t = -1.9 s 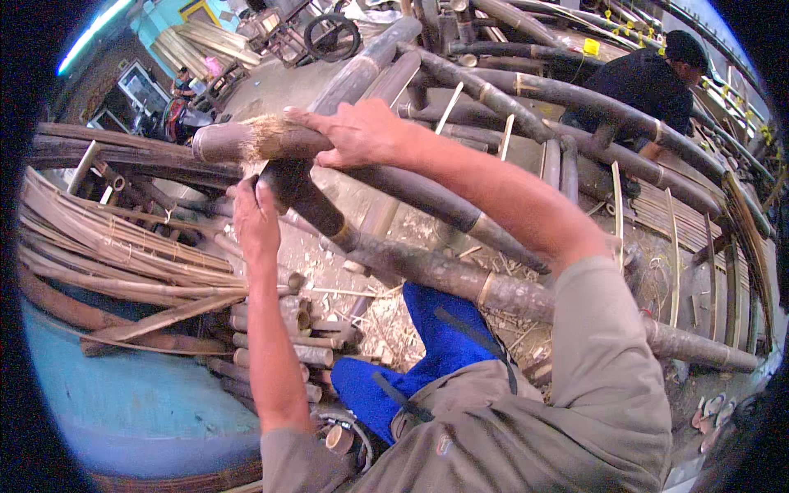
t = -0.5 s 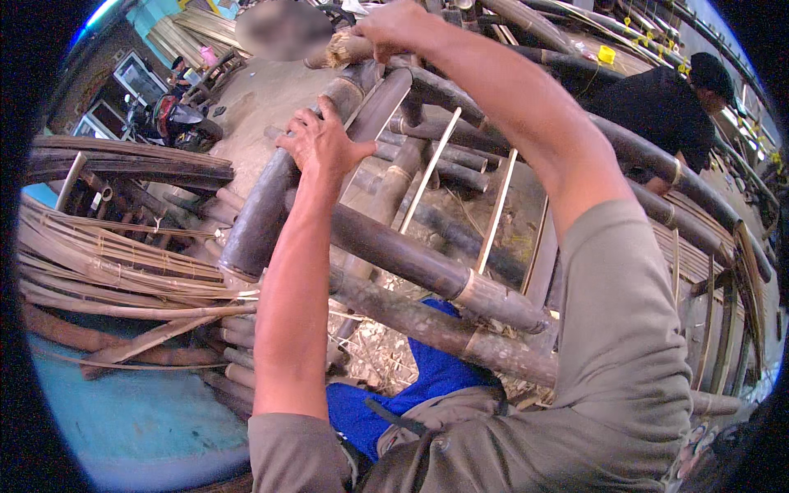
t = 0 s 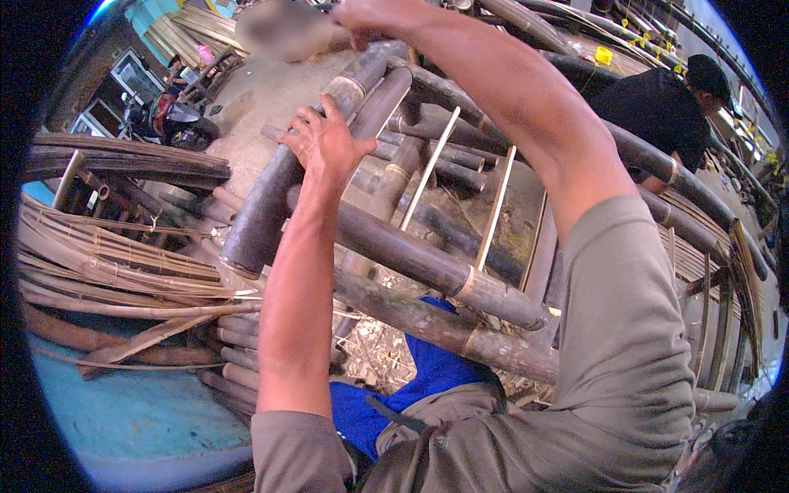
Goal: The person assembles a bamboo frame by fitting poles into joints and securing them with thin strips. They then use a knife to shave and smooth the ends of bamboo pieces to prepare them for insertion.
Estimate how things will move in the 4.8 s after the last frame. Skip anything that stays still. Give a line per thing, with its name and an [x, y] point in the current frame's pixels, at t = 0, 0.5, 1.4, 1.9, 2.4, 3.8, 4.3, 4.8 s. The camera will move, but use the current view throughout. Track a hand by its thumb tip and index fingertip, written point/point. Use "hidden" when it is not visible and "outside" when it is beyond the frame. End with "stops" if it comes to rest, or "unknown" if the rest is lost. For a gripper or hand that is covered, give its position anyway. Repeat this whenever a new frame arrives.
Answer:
short thick bamboo piece with a frayed node: [335, 35] [332, 23] [296, 106] [230, 154] [219, 108] outside [376, 53] [392, 58]
left hand: [371, 146]/[322, 97] [381, 140]/[333, 91] [224, 211]/[226, 208] [231, 217]/[220, 212] [232, 220]/[220, 213] [378, 148]/[322, 116] [377, 147]/[325, 116] [346, 148]/[310, 133]
right hand: [366, 41]/[366, 25] [371, 26]/[376, 12] [327, 131]/[298, 76] [275, 171]/[232, 141] [270, 137]/[226, 86] [372, 27]/outside [398, 80]/[380, 40] [420, 98]/[407, 47]

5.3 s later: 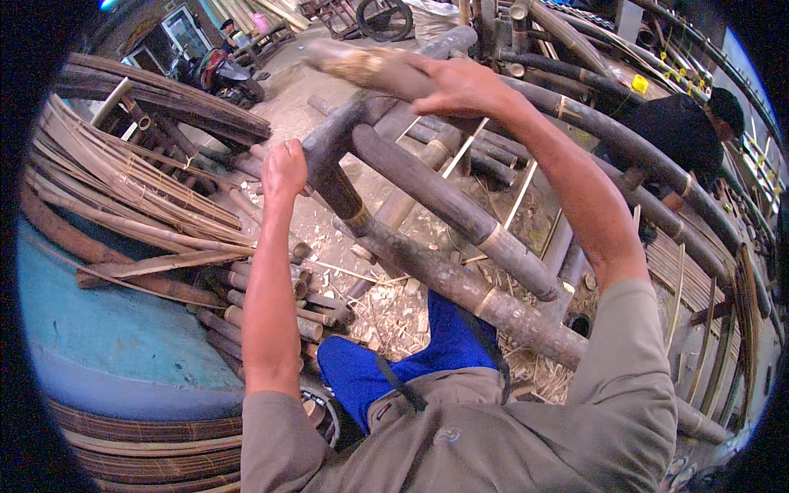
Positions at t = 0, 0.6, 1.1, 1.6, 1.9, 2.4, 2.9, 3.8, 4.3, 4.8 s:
short thick bamboo piece with a frayed node: [382, 73] [346, 111] [440, 40] [409, 70] [402, 82] [598, 131] [467, 54] [708, 235] [650, 418] [594, 422]
left hand: [297, 142]/[291, 150] [296, 141]/[291, 152] [296, 138]/[288, 143] [309, 122]/[292, 129] [324, 113]/[309, 114] [357, 125]/[323, 108] [368, 136]/[323, 121] [378, 148]/[369, 99] [460, 180]/[428, 159] [465, 182]/[425, 170]
right hand: [418, 109]/[404, 53] [381, 150]/[361, 94] [451, 59]/[445, 17] [420, 114]/[422, 67] [423, 122]/[412, 77] [600, 196]/[631, 168] [520, 102]/[514, 46] [669, 279]/[699, 267] [651, 410]/[642, 404] [578, 410]/[571, 417]

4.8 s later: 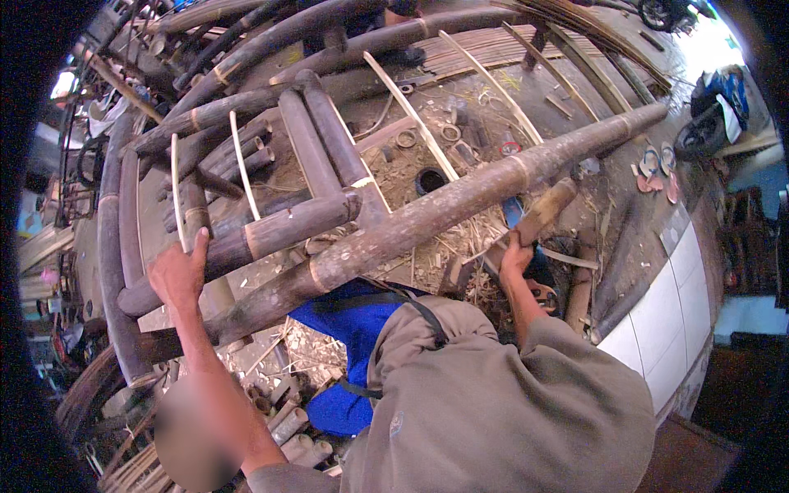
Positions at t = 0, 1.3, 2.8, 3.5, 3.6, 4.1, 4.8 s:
left hand: [203, 233]/[181, 260] [201, 233]/[181, 259] [268, 269]/[265, 282] [250, 271]/[248, 278] [248, 271]/[246, 278] [145, 340]/[140, 331] [122, 313]/[110, 321]
right hand: [513, 228]/[518, 237] [302, 172]/[311, 132] [223, 212]/[231, 207] [293, 253]/[293, 211] [292, 256]/[295, 211] [286, 255]/[292, 209] [286, 253]/[297, 208]

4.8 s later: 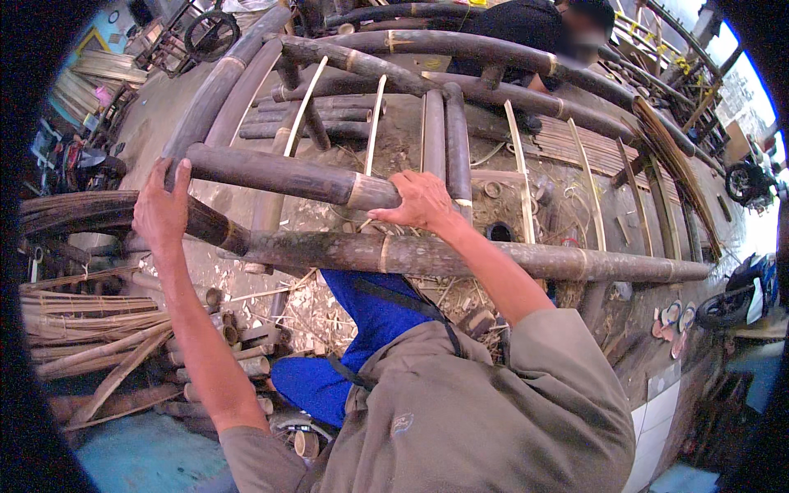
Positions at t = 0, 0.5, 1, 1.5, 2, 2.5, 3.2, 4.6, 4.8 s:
left hand: [184, 162]/[163, 161] [175, 163]/[153, 159] [182, 162]/[153, 166] [169, 159]/[153, 168] [158, 182]/[155, 182] [157, 183]/[159, 188] [292, 233]/[249, 219] [338, 231]/[319, 238] [342, 223]/[317, 230]
right hand: [371, 218]/[398, 189] [372, 219]/[403, 193] [374, 170]/[389, 170] [370, 179]/[397, 187] [375, 177]/[402, 184] [381, 174]/[405, 176] [398, 168]/[408, 170] [500, 217]/[516, 203] [500, 207]/[524, 188]

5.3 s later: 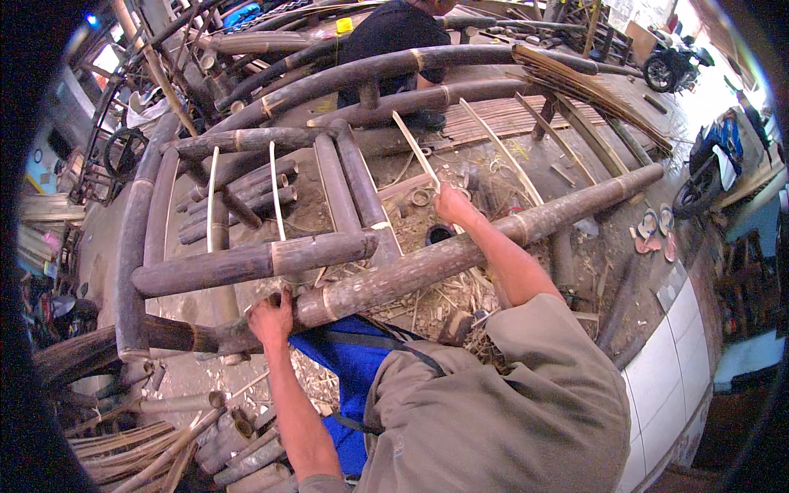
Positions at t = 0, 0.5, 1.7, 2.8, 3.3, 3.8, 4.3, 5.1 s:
left hand: [287, 289]/[270, 305] [286, 288]/[274, 298] [285, 296]/[278, 298] [287, 305]/[281, 300] [277, 299]/[271, 301] [287, 291]/[270, 303] [294, 290]/[276, 299] [294, 287]/[282, 299]

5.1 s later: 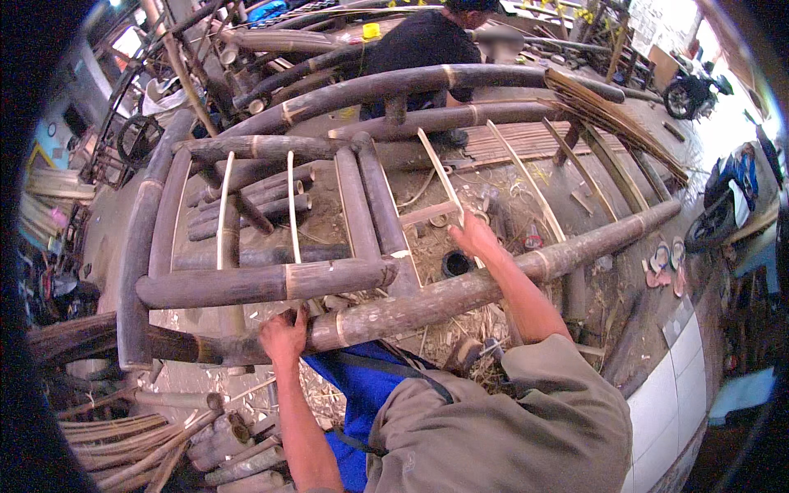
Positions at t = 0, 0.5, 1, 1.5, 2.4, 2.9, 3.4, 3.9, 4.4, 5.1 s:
left hand: [303, 307]/[290, 316] [301, 307]/[291, 315] [301, 307]/[291, 317] [300, 307]/[293, 319] [306, 316]/[300, 318] [311, 309]/[306, 313] [310, 313]/[299, 306] [312, 314]/[297, 306] [314, 319]/[297, 313] [320, 315]/[297, 310]
right hand: [450, 228]/[467, 217] [453, 228]/[468, 217] [453, 230]/[467, 219] [457, 228]/[470, 221] [469, 218]/[478, 200] [451, 197]/[466, 172] [298, 242]/[299, 217] [311, 266]/[300, 231] [319, 273]/[306, 229] [323, 273]/[311, 228]

